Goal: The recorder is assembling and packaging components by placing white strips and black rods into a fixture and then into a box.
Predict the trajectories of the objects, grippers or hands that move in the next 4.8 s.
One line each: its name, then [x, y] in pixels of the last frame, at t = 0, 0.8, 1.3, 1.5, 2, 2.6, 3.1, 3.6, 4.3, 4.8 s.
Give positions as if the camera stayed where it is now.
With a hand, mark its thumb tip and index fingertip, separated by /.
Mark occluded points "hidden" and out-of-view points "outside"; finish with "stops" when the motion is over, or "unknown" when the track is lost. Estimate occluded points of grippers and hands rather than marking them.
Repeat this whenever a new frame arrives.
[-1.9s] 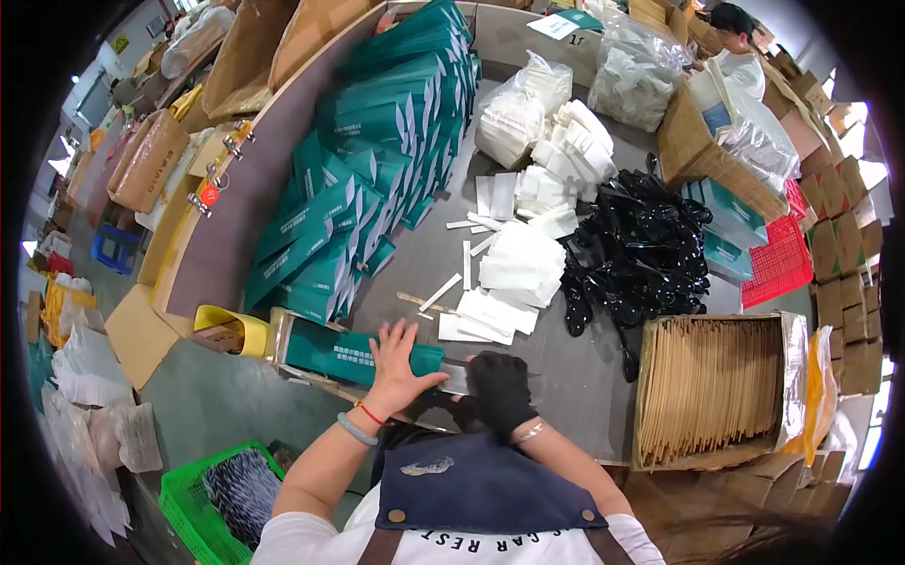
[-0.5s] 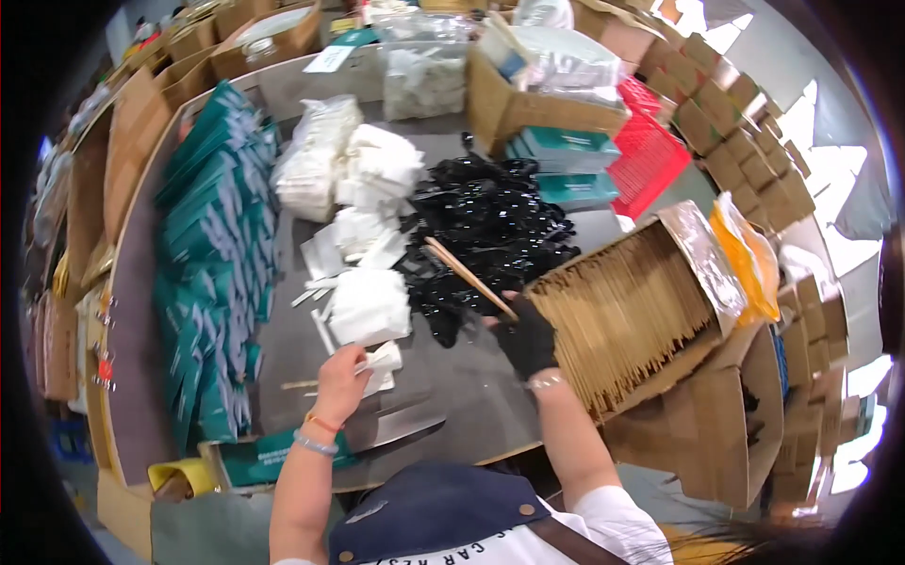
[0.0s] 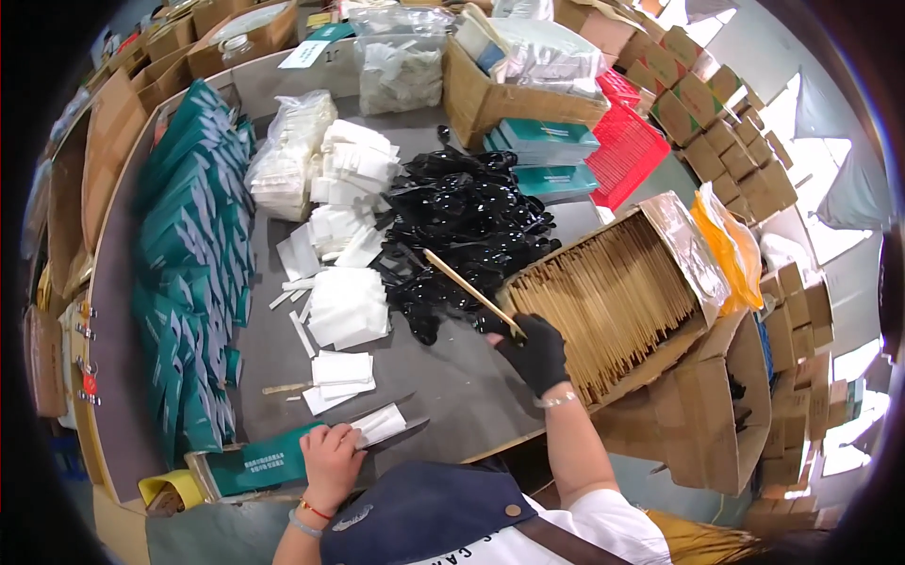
metal guide scoop: [392, 427] [392, 427] [392, 427] [382, 427] [400, 410] [409, 420] [396, 421] stops
green cutlery pouch: [266, 462] [266, 459] [282, 453] [286, 457] [168, 426] stops
folded white napkin: [342, 369] [342, 369] [342, 369] [342, 369] [342, 369] [342, 369] [342, 369] [348, 364] [377, 422] [364, 429]
wooden chopsticks: [472, 291] [387, 425] hidden hidden hidden hidden hidden hidden hidden hidden
wooden chopsticks: hidden hidden hidden hidden hidden hidden hidden hidden [390, 257] [392, 346]
black plastic spoon: [478, 319] [387, 411] hidden hidden hidden hidden hidden hidden hidden hidden
left hand: [363, 456]/[358, 433] [348, 463]/[329, 424] [371, 444]/[364, 407] [362, 448]/[373, 429] [308, 427]/[279, 398] [347, 437]/[298, 407] [311, 336]/[297, 334] [339, 375]/[332, 364] [372, 431]/[368, 415] [365, 456]/[369, 442]
right hand: [486, 342]/[498, 319] [434, 412]/[418, 402] [379, 444]/[377, 415] [399, 441]/[387, 407] [423, 428]/[420, 391] [420, 441]/[412, 403] [473, 362]/[481, 342] [606, 341]/[611, 340] [434, 279]/[434, 262] [427, 364]/[434, 358]

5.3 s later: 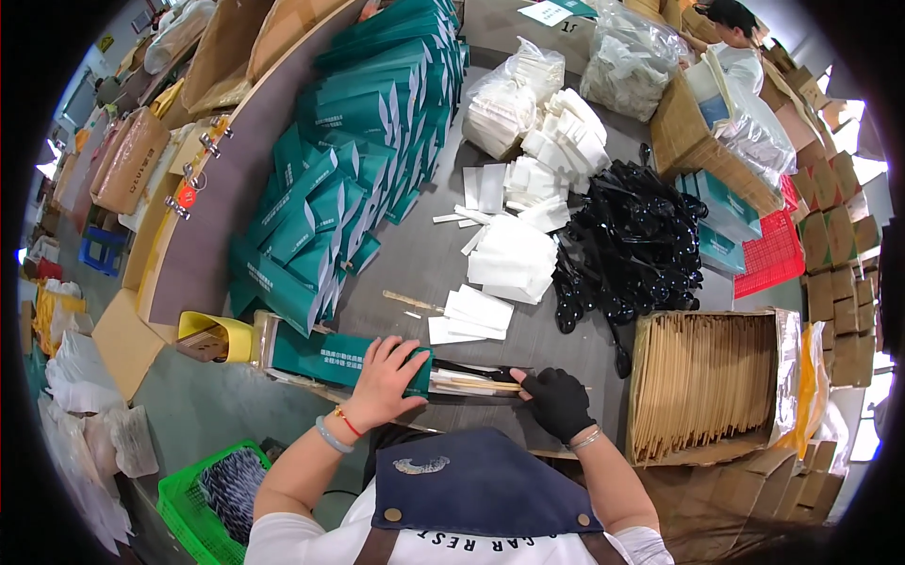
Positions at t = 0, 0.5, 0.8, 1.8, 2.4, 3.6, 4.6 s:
metal guide scoop: [474, 383] [474, 383] [488, 382] [496, 384] [482, 383] stops
green cutlery pouch: [349, 362] [380, 364] [371, 368] [293, 187] stops
folded white napkin: hidden hidden hidden [489, 187] [489, 187] [438, 231] [478, 380]
folded white napkin: hidden hidden hidden [471, 186] [471, 186] [437, 228] [431, 245]
left hand: [420, 400]/[426, 358] [452, 398]/[468, 355] [453, 389]/[462, 384] [433, 377]/[400, 329] [465, 236]/[476, 215] [446, 254]/[428, 246] [454, 388]/[466, 380]
right hand: [524, 393]/[516, 371] [476, 390]/[483, 378] [489, 403]/[499, 368] [513, 409]/[524, 370] [514, 375]/[533, 346] [676, 405]/[681, 404] [594, 281]/[603, 283]

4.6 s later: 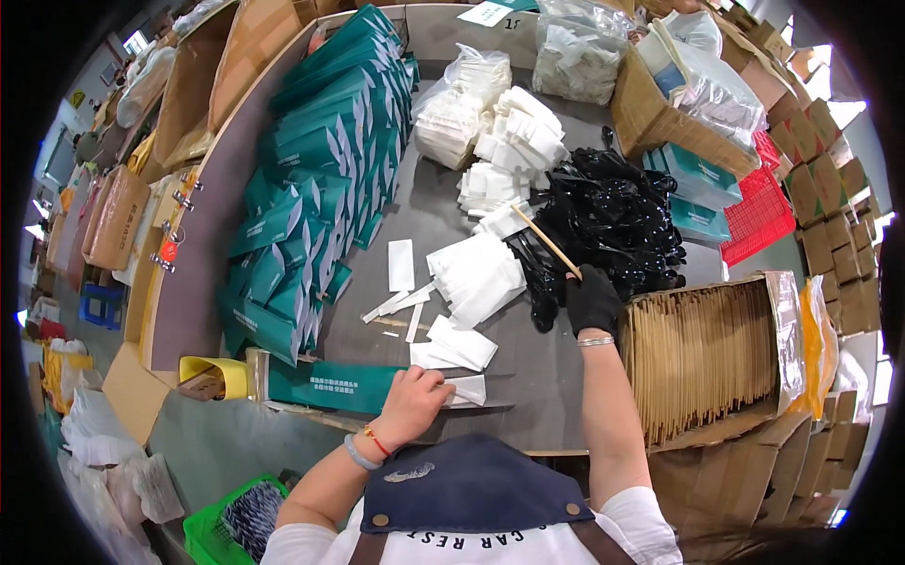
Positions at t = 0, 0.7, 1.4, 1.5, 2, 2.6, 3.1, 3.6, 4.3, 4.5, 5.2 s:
metal guide scoop: [470, 394] [470, 394] [470, 394] [470, 394] [470, 394] [472, 398] [479, 392] [428, 401] [464, 400] stops
green cutlery pouch: [337, 386] [337, 386] [335, 386] [336, 385] [363, 387] [370, 389] [256, 278] stops
folded white napkin: [460, 390] [464, 391] [440, 394] [438, 395] hidden hidden hidden hidden hidden hidden hidden
folded white napkin: [400, 264] [400, 264] [400, 264] [400, 264] [400, 264] [400, 264] [400, 264] [400, 264] [400, 264] [400, 262] [458, 374]
wooden chopsticks: [546, 242] [469, 351] [468, 392] [463, 392] hidden hidden hidden hidden hidden hidden hidden
black plastic spoon: hidden [488, 362] [472, 379] [468, 380] [461, 378] hidden hidden hidden hidden hidden hidden
white toothpick packet: hidden hidden hidden hidden hidden hidden hidden [415, 296] [411, 269] [403, 265] [454, 375]
left hand: [442, 400]/[453, 391] [448, 397]/[448, 395] [412, 417]/[410, 380] [410, 415]/[408, 375] [446, 401]/[456, 367] [449, 399]/[458, 388] [368, 348]/[355, 322] [423, 391]/[385, 348] [407, 291]/[403, 293] [406, 267]/[388, 258] [448, 383]/[443, 372]
right hand: [570, 276]/[579, 277] [508, 367]/[515, 363] [514, 396]/[503, 380] [510, 395]/[497, 380] [457, 403]/[462, 390] [479, 404]/[488, 377] [501, 405]/[516, 369] [451, 414]/[457, 378] [675, 390]/[683, 387] [680, 388]/[686, 387] [686, 390]/[686, 393]

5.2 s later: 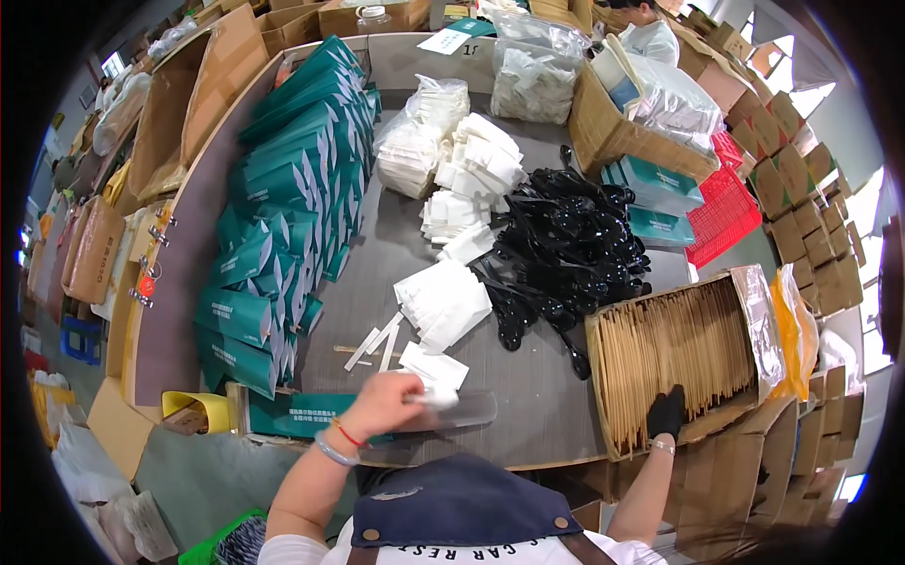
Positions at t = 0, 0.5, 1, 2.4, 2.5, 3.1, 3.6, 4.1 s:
metal guide scoop: [455, 410] [455, 410] [455, 410] [455, 410] [455, 410] [460, 384] [457, 414] [450, 415]
green cutlery pouch: [317, 415] [317, 415] [317, 415] [342, 414] [344, 413] [286, 382] [243, 353] [243, 353]
folded white napkin: [431, 397] [435, 413] [429, 416] hidden hidden hidden hidden hidden
wooden chopsticks: hidden [518, 303] [510, 300] [441, 417] [441, 417] hidden hidden hidden
black plastic spoon: hidden hidden [530, 308] [438, 403] [438, 403] hidden hidden hidden
white toothpick packet: [428, 398] [435, 417] [432, 420] hidden hidden hidden hidden hidden
left hand: [424, 407]/[417, 396] [424, 416]/[424, 415] [422, 442]/[426, 421] [416, 432]/[421, 392] [416, 431]/[424, 391] [295, 341]/[303, 326] [397, 417]/[355, 378] [363, 358]/[353, 348]
right hand: [663, 392]/[664, 395] [552, 320]/[553, 309] [539, 318]/[544, 305] [452, 425]/[455, 410] [441, 429]/[445, 411] [489, 409]/[502, 372] [473, 436]/[478, 397] [529, 386]/[541, 365]

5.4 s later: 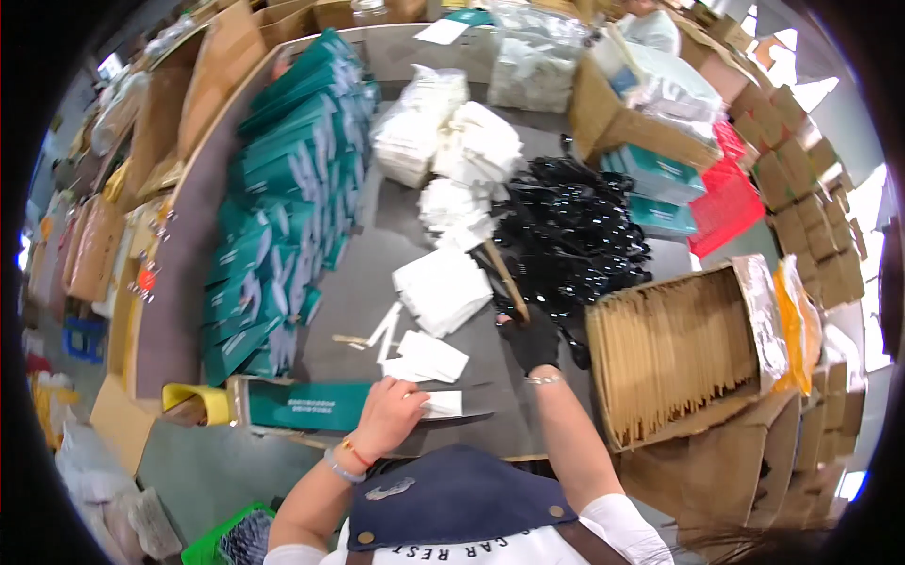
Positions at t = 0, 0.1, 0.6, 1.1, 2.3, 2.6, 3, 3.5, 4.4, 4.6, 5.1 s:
metal guide scoop: [452, 403] [452, 403] [452, 403] [452, 403] [466, 398] [448, 388] [465, 392] [427, 402] [439, 403] stops
green cutlery pouch: [314, 405] [314, 405] [314, 405] [314, 405] [338, 407] [292, 389] [226, 306] [226, 306] hidden hidden hidden
wooden chopsticks: [506, 280] [494, 277] [495, 270] [532, 303] hidden hidden hidden hidden hidden hidden hidden
black plastic spoon: hidden [493, 298] [493, 316] [532, 345] hidden hidden hidden hidden hidden hidden hidden
white toothpick packet: hidden hidden hidden hidden [378, 324] [378, 324] [378, 324] [378, 324] [378, 323] [369, 325] [375, 343]
left hand: [420, 412]/[422, 403] [414, 415]/[418, 410] [413, 409]/[415, 409] [414, 435]/[418, 420] [415, 421]/[432, 387] [372, 404]/[382, 393] [365, 389]/[336, 350] [393, 408]/[358, 367] [351, 336]/[344, 335] [342, 340]/[335, 341] [347, 351]/[340, 353]
right hand: [499, 320]/[518, 318] [492, 319]/[512, 315] [491, 311]/[506, 315] [521, 363]/[535, 349] [440, 419]/[445, 392] [474, 411]/[484, 374] [477, 414]/[489, 377] [416, 431]/[425, 394] [638, 374]/[642, 377] [638, 371]/[643, 374] [676, 412]/[683, 413]

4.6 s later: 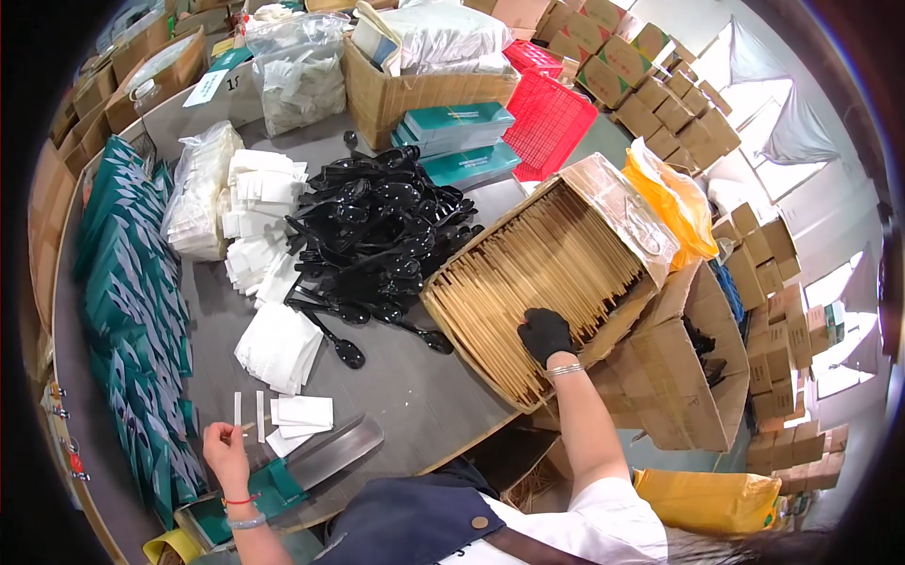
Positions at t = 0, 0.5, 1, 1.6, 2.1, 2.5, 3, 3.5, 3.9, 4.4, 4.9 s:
wooden chopsticks: hidden [571, 305] [565, 497] hidden hidden hidden hidden hidden hidden hidden hidden
wooden chopsticks: hidden hidden hidden hidden [542, 291] [570, 401] hidden hidden hidden hidden hidden
white toothpick packet: [238, 410] [243, 426] [303, 416] [284, 443] [291, 437] [309, 432] [305, 438] [270, 452] [265, 450] [269, 447] [252, 434]
left hand: [236, 430]/[231, 433] [241, 439]/[236, 443] [283, 428]/[278, 420] [273, 462]/[268, 455] [280, 460]/[273, 452] [291, 448]/[285, 439] [291, 454]/[285, 445] [271, 474]/[267, 469] [267, 470]/[264, 467] [267, 468]/[263, 462] [283, 445]/[280, 442]
right hand: [519, 325]/[527, 325] [574, 349]/[581, 347] [577, 486]/[585, 482] [551, 317]/[559, 314] [553, 322]/[559, 323] [579, 424]/[581, 423] [564, 371]/[573, 353] [531, 265]/[554, 242] [485, 315]/[510, 285] [553, 313]/[558, 305] [557, 315]/[561, 308]

